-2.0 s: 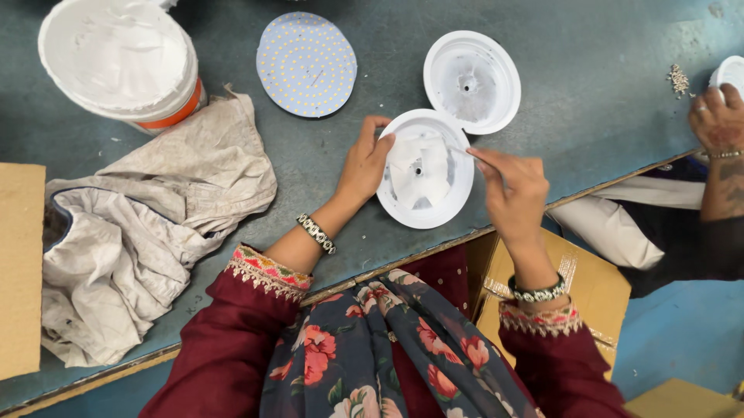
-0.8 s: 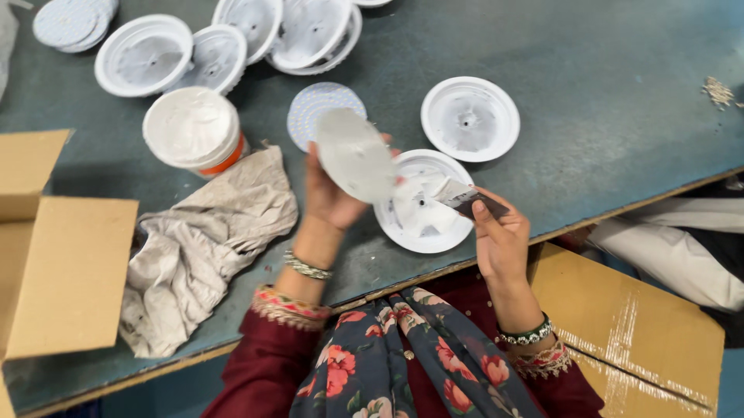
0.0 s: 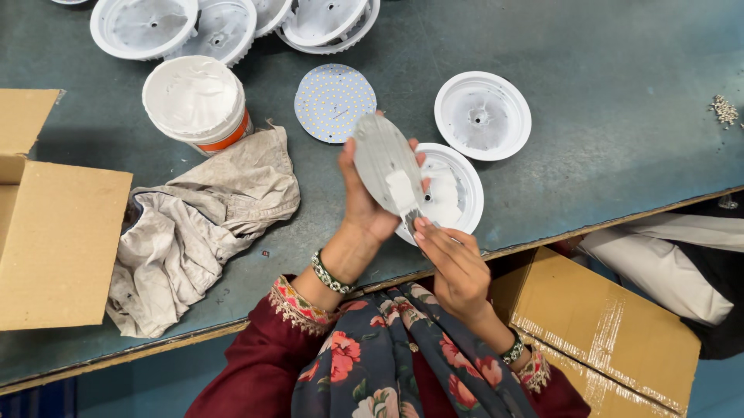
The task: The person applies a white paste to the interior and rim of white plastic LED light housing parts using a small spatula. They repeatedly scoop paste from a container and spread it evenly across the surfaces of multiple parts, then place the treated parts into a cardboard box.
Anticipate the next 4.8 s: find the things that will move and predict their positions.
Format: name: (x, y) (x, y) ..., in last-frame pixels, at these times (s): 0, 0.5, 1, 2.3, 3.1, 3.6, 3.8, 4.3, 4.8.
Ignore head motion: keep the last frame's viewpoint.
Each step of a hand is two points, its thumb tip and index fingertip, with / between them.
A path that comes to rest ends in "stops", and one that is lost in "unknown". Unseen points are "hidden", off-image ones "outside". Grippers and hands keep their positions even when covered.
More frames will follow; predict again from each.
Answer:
small metal spatula: (413, 221) (440, 201) (443, 197) (450, 229) (485, 207) (447, 189) (432, 205) (303, 94) hidden
round LED board with metal back: (387, 165) (422, 178) (428, 184) (413, 179) (437, 199) (440, 205) (415, 190) (339, 141) (338, 129)
left hand: (340, 138)/(379, 115) (391, 156)/(426, 126) (402, 163)/(427, 134) (383, 155)/(405, 137) (400, 180)/(443, 149) (414, 189)/(448, 157) (382, 166)/(429, 141) (292, 119)/(352, 95) (300, 108)/(361, 96)
right hand: (439, 248)/(422, 232) (469, 218)/(456, 205) (470, 212)/(462, 201) (475, 242)/(467, 232) (511, 222)/(505, 210) (463, 215)/(452, 199) (464, 223)/(452, 214) (352, 101)/(310, 94) (221, 83)/(204, 100)

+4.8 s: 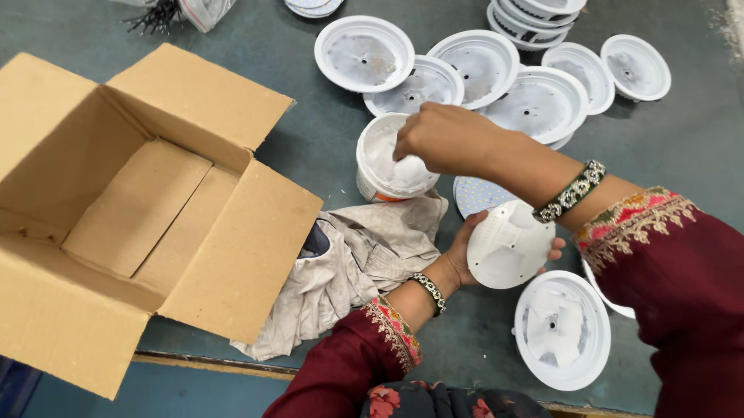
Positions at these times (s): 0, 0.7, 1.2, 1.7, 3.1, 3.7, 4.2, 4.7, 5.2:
small metal spatula: hidden hidden (420, 136) (525, 155) (566, 248) (571, 242) (571, 239) (538, 234) (531, 243)
round LED board with metal back: (510, 245) (514, 242) (514, 239) (513, 237) (518, 244) (524, 249) (531, 252) (522, 247) (508, 240)
left hand: (480, 205)/(542, 222) (484, 205)/(543, 210) (483, 204)/(542, 202) (479, 201)/(539, 206) (506, 236)/(528, 198) (519, 247)/(533, 200) (534, 256)/(541, 203) (516, 237)/(529, 204) (495, 220)/(519, 210)
right hand: (428, 154)/(398, 158) (435, 161)/(416, 175) (461, 136)/(429, 138) (540, 163)/(539, 148) (563, 251)/(563, 236) (577, 240)/(570, 233) (575, 238)/(569, 229) (548, 253)/(551, 237) (538, 260)/(539, 245)

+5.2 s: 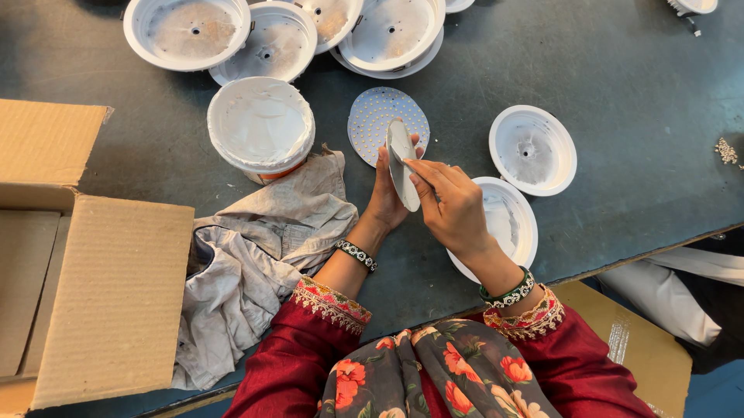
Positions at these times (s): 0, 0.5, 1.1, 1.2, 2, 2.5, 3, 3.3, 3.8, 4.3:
small metal spatula: (401, 161) (394, 178) (405, 206) (405, 214) (409, 182) (428, 214) (425, 175) (412, 193) (436, 158) (431, 172)
left hand: (378, 150)/(405, 131) (360, 145)/(399, 126) (353, 143)/(396, 124) (353, 143)/(394, 123) (382, 150)/(421, 131) (376, 147)/(417, 130) (380, 154)/(417, 128) (377, 150)/(418, 126) (383, 152)/(422, 122) (360, 149)/(404, 121)
right hand: (414, 176)/(409, 161) (414, 197)/(398, 179) (422, 226)/(411, 210) (426, 235)/(416, 221) (441, 193)/(426, 185) (446, 220)/(438, 213) (452, 192)/(444, 180) (443, 206)/(427, 198) (460, 172)/(452, 160) (451, 190)/(445, 177)

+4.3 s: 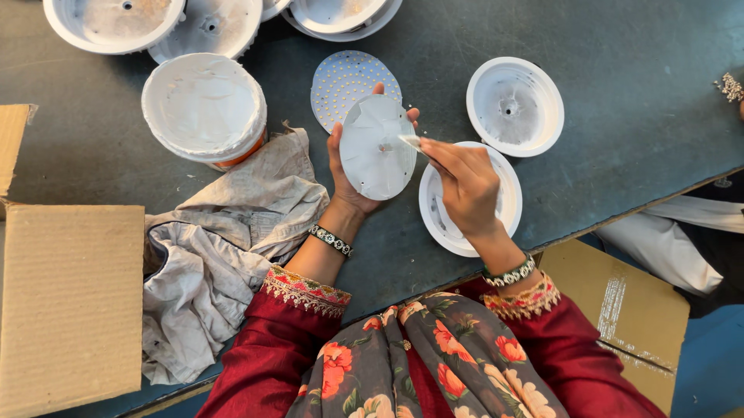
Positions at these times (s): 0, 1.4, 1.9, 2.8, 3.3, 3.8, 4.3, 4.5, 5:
small metal spatula: (413, 143) (420, 141) (425, 149) (425, 135) (399, 145) (407, 134) (390, 159) (384, 182) (380, 155)
round LED board with metal back: (378, 147) (382, 155) (381, 154) (381, 152) (371, 152) (360, 145) (343, 142) (338, 142) (347, 148)
left hand: (333, 124)/(382, 88) (335, 118)/(393, 88) (333, 123)/(385, 88) (363, 138)/(393, 88) (360, 139)/(383, 87) (327, 103)/(387, 82) (306, 104)/(356, 75) (301, 104)/(350, 75) (315, 108)/(363, 78)
right hand: (436, 161)/(427, 147) (443, 156)/(430, 145) (447, 166)/(437, 152) (427, 137)/(425, 121) (397, 152)/(395, 135) (424, 142)/(413, 132) (409, 173)/(396, 163) (406, 194)/(395, 183) (405, 167)/(390, 156)

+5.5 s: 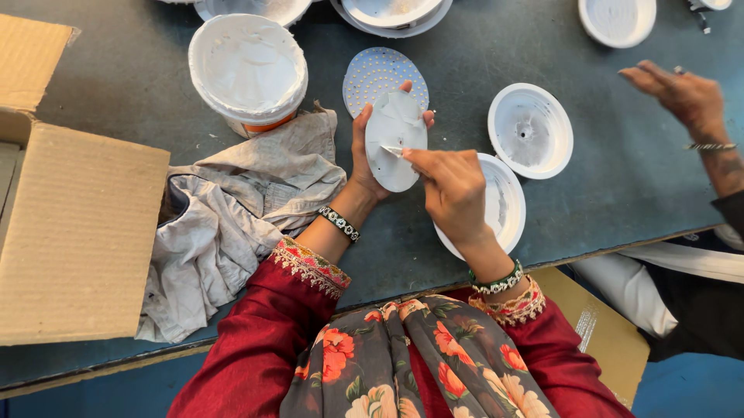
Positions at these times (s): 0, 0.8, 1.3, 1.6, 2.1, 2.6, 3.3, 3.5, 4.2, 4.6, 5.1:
small metal spatula: (395, 151) (588, 239) (607, 264) (603, 276) (620, 303) (614, 306) (559, 256) (515, 216) (457, 174) (457, 219) (348, 61)
round LED board with metal back: (396, 140) (508, 207) (498, 226) (498, 229) (519, 237) (683, 117) (683, 117) (683, 117) (683, 117) (683, 117) hidden
white plastic light housing: (479, 208) (479, 208) (479, 208) (491, 225) (516, 236) (677, 115) stops
white plastic light housing: (530, 131) (530, 131) (530, 131) (530, 131) (530, 131) (530, 131) (477, 179) (460, 201) (463, 192) (464, 190) (471, 195)
left hand: (363, 101)/(408, 82) (512, 251)/(545, 198) (497, 254)/(492, 219) (493, 235)/(484, 204) (500, 213)/(494, 205) (648, 186)/(645, 167) (445, 165)/(439, 153) (437, 168)/(429, 160) (434, 157)/(439, 146) (432, 160)/(436, 150) (460, 175)/(457, 152)
right hand: (422, 169)/(407, 154) (596, 249)/(596, 238) (618, 275)/(615, 263) (618, 290)/(616, 278) (633, 315)/(631, 310) (626, 319)/(626, 314) (576, 265)/(573, 255) (534, 220)/(527, 212) (463, 184)/(452, 171) (485, 229)/(463, 216) (394, 58)/(361, 62)

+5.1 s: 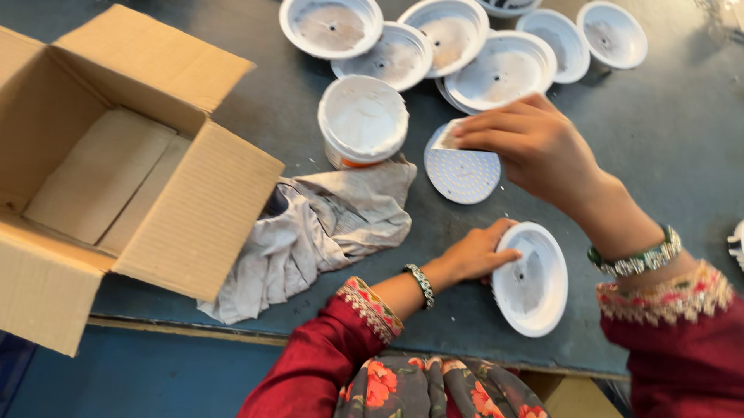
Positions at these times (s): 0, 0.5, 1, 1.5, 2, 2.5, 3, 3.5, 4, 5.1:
small metal spatula: (451, 136) (341, 93) (391, 82) (359, 80) (341, 102) (396, 97) (482, 99) (619, 207) (532, 254) (523, 229)
white plastic light housing: (528, 279) (508, 269) (505, 276) (506, 286) (506, 290) (506, 271) (522, 294) (515, 277) (530, 251) (535, 250)
left hand: (518, 256)/(519, 232) (521, 257)/(521, 232) (527, 255)/(518, 231) (529, 255)/(522, 258) (534, 257)/(527, 253) (520, 237)/(518, 224) (521, 248)/(525, 239) (507, 245)/(508, 238) (490, 223)/(496, 215) (492, 220)/(500, 214)
right hand: (493, 143)/(464, 140) (373, 99)/(351, 94) (400, 71)/(401, 62) (364, 75)/(360, 64) (347, 95)/(337, 93) (408, 97)/(399, 88) (499, 101)/(499, 88) (653, 223)/(658, 212) (544, 270)/(546, 258) (534, 237)/(525, 225)

